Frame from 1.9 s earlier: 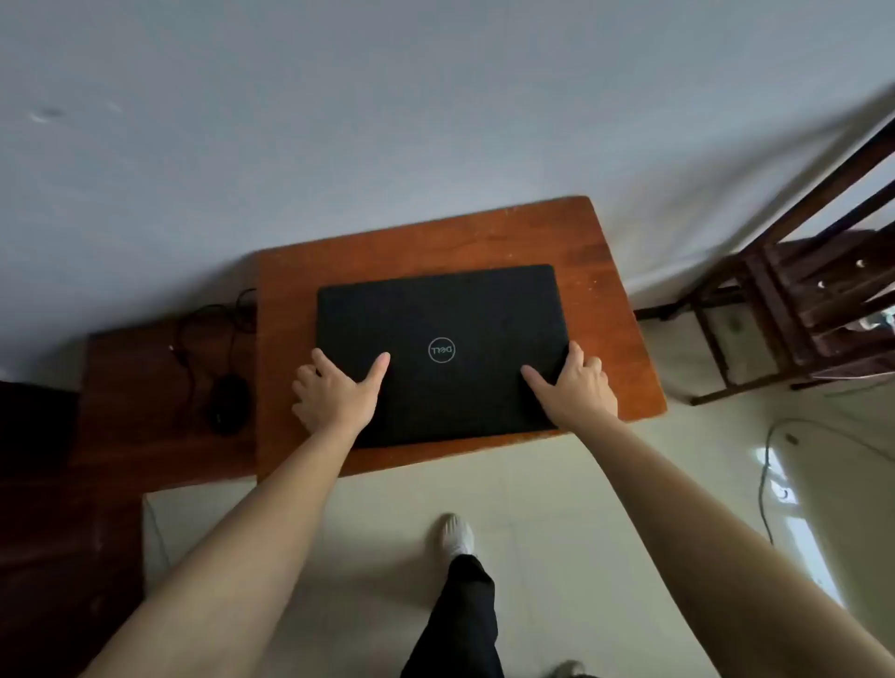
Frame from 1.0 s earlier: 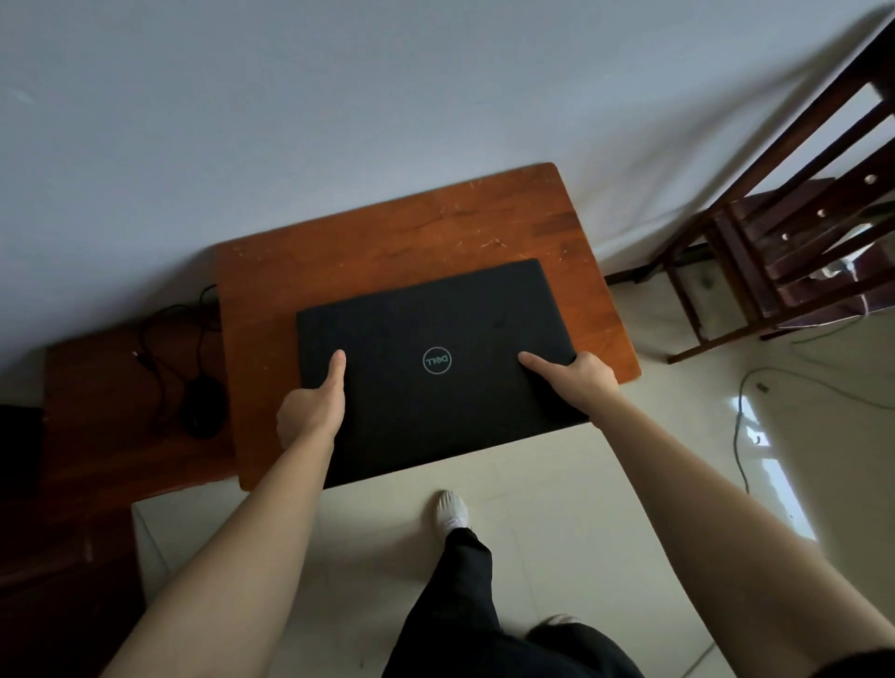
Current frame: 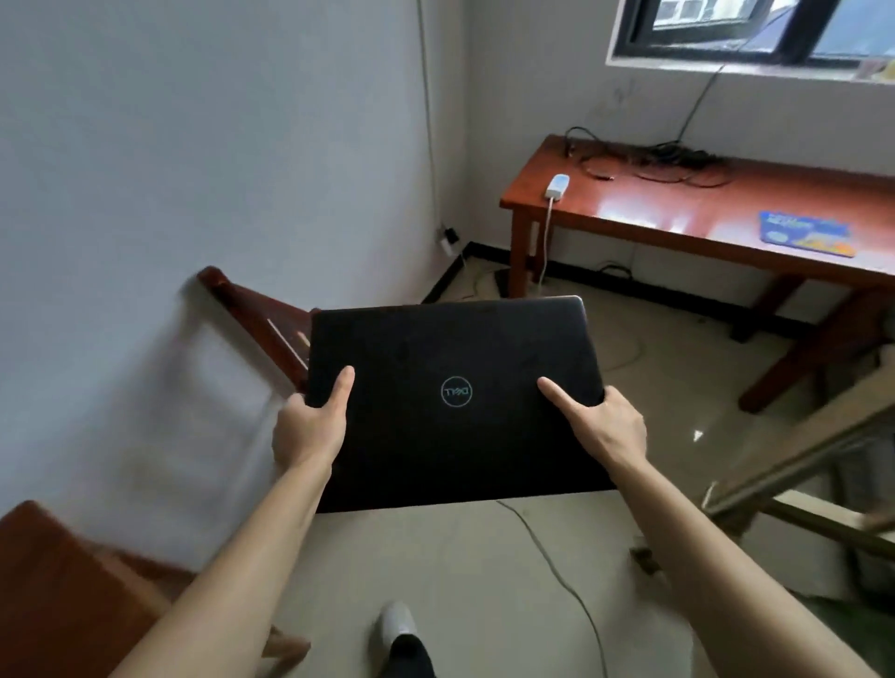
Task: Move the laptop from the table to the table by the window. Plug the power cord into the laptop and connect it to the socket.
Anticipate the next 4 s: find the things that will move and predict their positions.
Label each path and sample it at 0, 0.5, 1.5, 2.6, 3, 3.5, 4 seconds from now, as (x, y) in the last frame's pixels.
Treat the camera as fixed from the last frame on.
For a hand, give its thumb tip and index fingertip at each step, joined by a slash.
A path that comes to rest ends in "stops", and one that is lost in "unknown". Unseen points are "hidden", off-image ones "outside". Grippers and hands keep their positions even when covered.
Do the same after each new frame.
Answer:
black Dell laptop: (456, 397) (578, 250) (698, 194) (688, 199) stops
left hand: (345, 367)/(327, 406) (505, 211)/(487, 243) (640, 179)/(632, 190) (643, 186)/(624, 192) (644, 186)/(623, 190) (650, 188)/(622, 185) (656, 189)/(637, 190)
right hand: (546, 377)/(579, 398) (654, 240)/(675, 276) (759, 187)/(779, 205) (734, 193)/(747, 208) (733, 197)/(748, 213) (734, 201)/(751, 215) (731, 197)/(748, 191)

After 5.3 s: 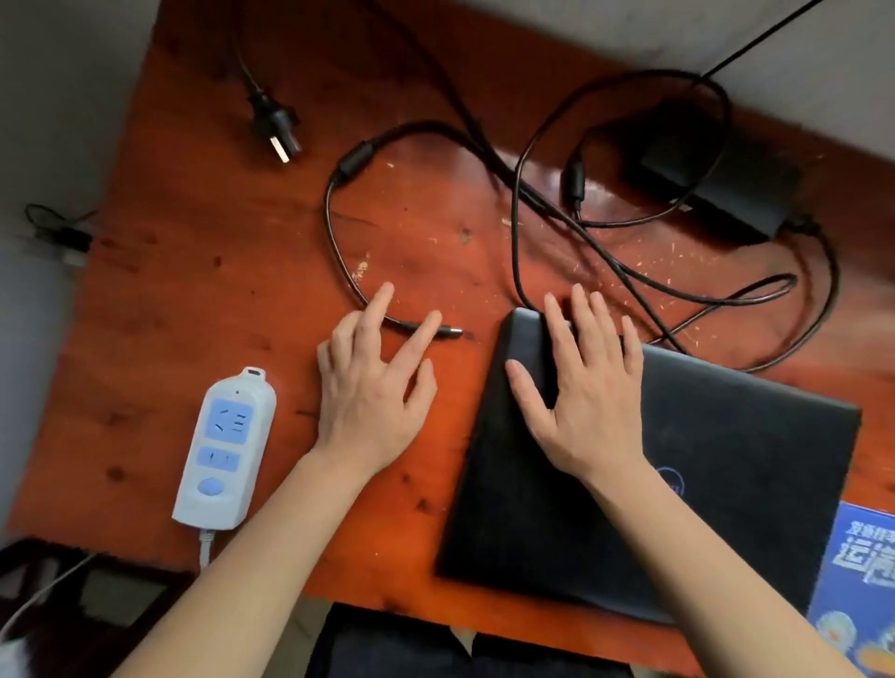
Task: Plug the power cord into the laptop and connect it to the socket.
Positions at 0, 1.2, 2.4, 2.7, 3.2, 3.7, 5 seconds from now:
black charger cable with barrel connector: (439, 331) (480, 335) (476, 333) (481, 333) (486, 335) (486, 334) (480, 337)
left hand: (424, 361)/(432, 314) (449, 329)/(467, 319) (452, 319)/(453, 310) (458, 314)/(454, 315) (468, 320)/(472, 310) (475, 325)/(468, 316) (345, 145)/(251, 104)
right hand: (520, 358)/(557, 296) (544, 353)/(577, 309) (549, 356)/(583, 301) (550, 355)/(585, 300) (549, 355)/(581, 301) (550, 354)/(581, 303) (545, 356)/(573, 302)

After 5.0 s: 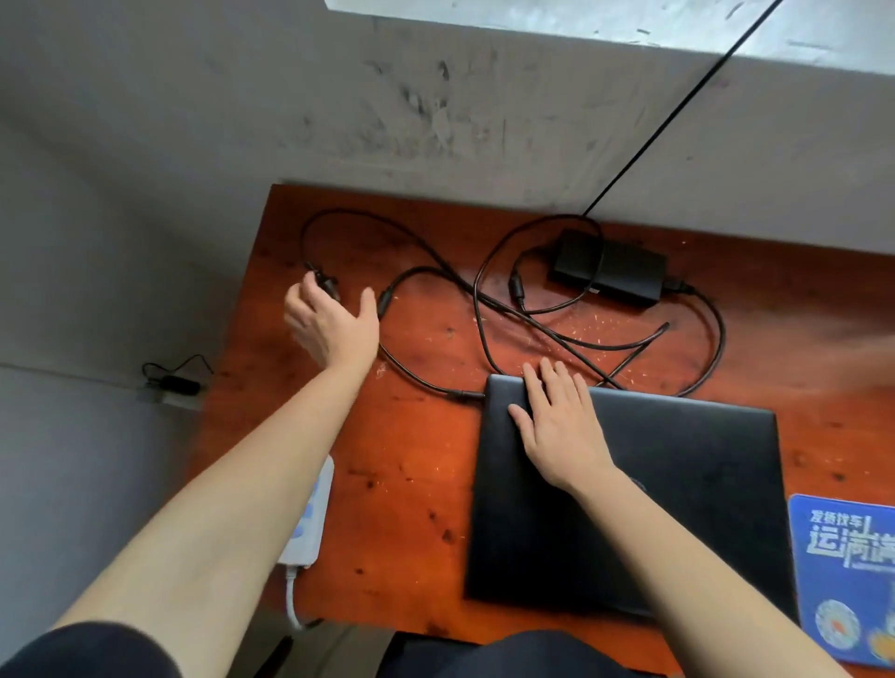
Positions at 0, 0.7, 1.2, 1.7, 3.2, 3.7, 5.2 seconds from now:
black power cord with three-pin plug: (324, 287) (320, 309) (423, 455) (419, 566) (356, 513) (356, 508) (362, 507)
white and blue power strip: (308, 514) (308, 514) (308, 514) (308, 514) (316, 513) (316, 519) (330, 516)
left hand: (367, 291)/(312, 278) (335, 313)/(326, 294) (421, 452)/(430, 427) (411, 561)/(367, 528) (335, 543)/(312, 513) (332, 550)/(312, 506) (334, 542)/(327, 517)
right hand: (515, 403)/(531, 363) (505, 374)/(536, 313) (485, 475)/(500, 466) (469, 570)/(449, 545) (365, 522)/(386, 504) (363, 516)/(380, 493) (391, 502)/(399, 503)

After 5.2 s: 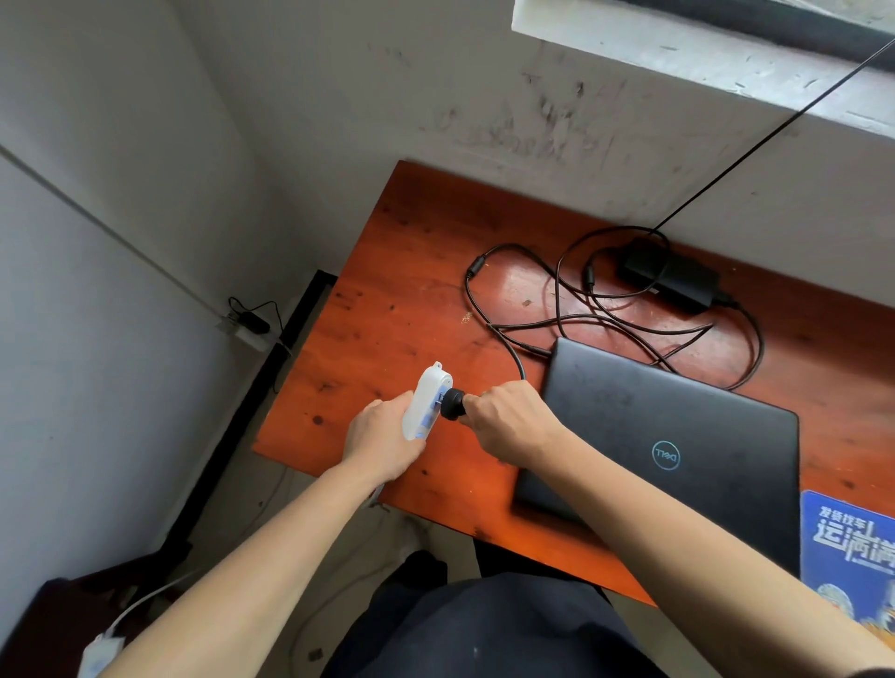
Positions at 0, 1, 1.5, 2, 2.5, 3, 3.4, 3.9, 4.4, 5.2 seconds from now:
black power cord with three-pin plug: (453, 404) (460, 384) (458, 359) (456, 354) (461, 351) (445, 365) (442, 370) (440, 369) (438, 368) (412, 354)
white and blue power strip: (424, 408) (431, 390) (424, 373) (426, 379) (427, 369) (401, 378) (400, 386) (412, 393) (407, 381) (398, 376)
left hand: (423, 430)/(418, 411) (429, 420)/(429, 401) (429, 401)/(433, 366) (434, 404)/(429, 371) (434, 393)/(435, 357) (392, 326)/(431, 352) (398, 328)/(424, 370) (403, 331)/(436, 388) (406, 322)/(422, 378) (398, 398)/(369, 362)
right hand: (475, 407)/(479, 411) (481, 382)/(480, 384) (470, 364)/(480, 364) (471, 352)/(475, 351) (473, 359)/(480, 353) (449, 375)/(479, 383) (448, 377)/(484, 377) (443, 372)/(486, 373) (454, 372)/(491, 371) (457, 337)/(467, 296)

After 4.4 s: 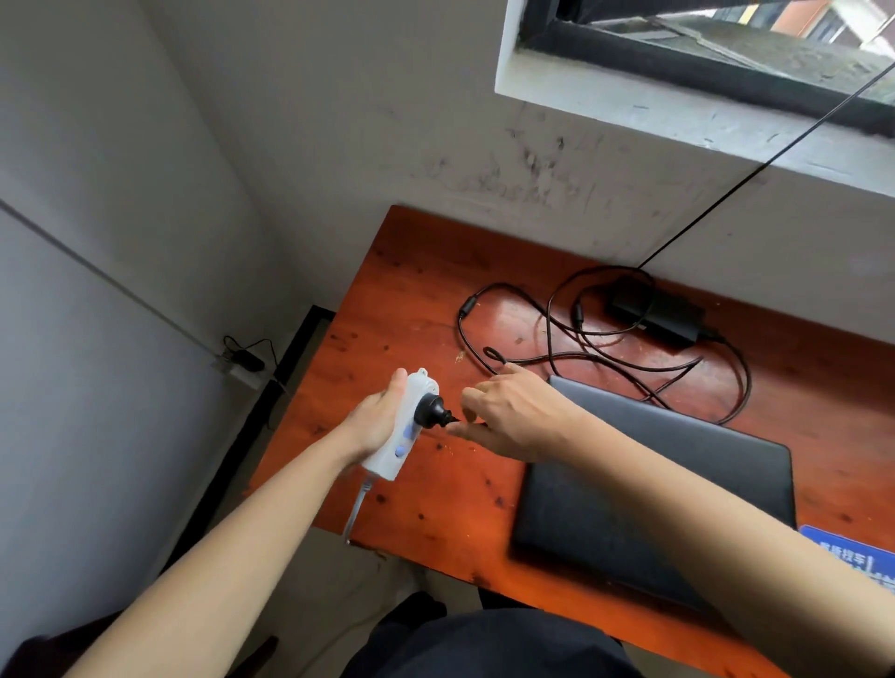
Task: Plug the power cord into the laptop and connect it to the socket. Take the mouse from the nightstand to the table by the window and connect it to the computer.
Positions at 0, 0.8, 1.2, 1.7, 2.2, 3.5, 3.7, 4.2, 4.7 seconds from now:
black power cord with three-pin plug: (432, 411) (400, 394) stops
white and blue power strip: (401, 425) (393, 417) (390, 419) (389, 408) stops
left hand: (400, 368)/(416, 421) (393, 440)/(363, 404) (376, 428)/(358, 398) (335, 393)/(267, 354) unknown
right hand: (448, 418)/(484, 415) (450, 380)/(459, 338) (511, 396)/(530, 365) (491, 325)/(502, 260) outside unknown

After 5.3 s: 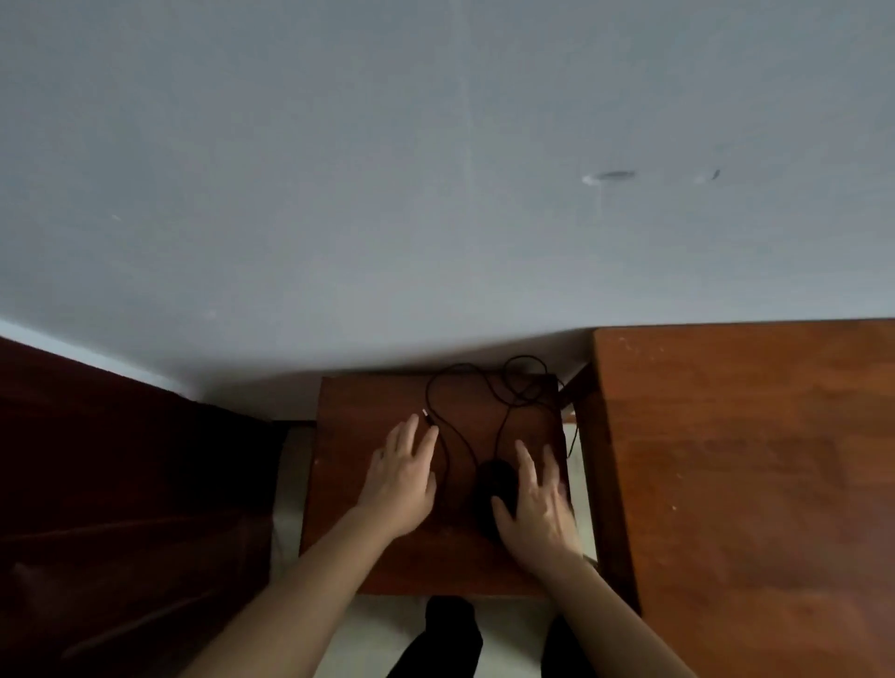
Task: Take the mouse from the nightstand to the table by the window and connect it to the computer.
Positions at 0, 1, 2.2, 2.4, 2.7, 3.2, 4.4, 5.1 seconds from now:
black wired mouse: (495, 496) (543, 542) hidden hidden hidden hidden hidden hidden
left hand: (429, 471)/(432, 423) (424, 453)/(420, 449) unknown
right hand: (494, 495)/(521, 437) (528, 566)/(547, 469) unknown

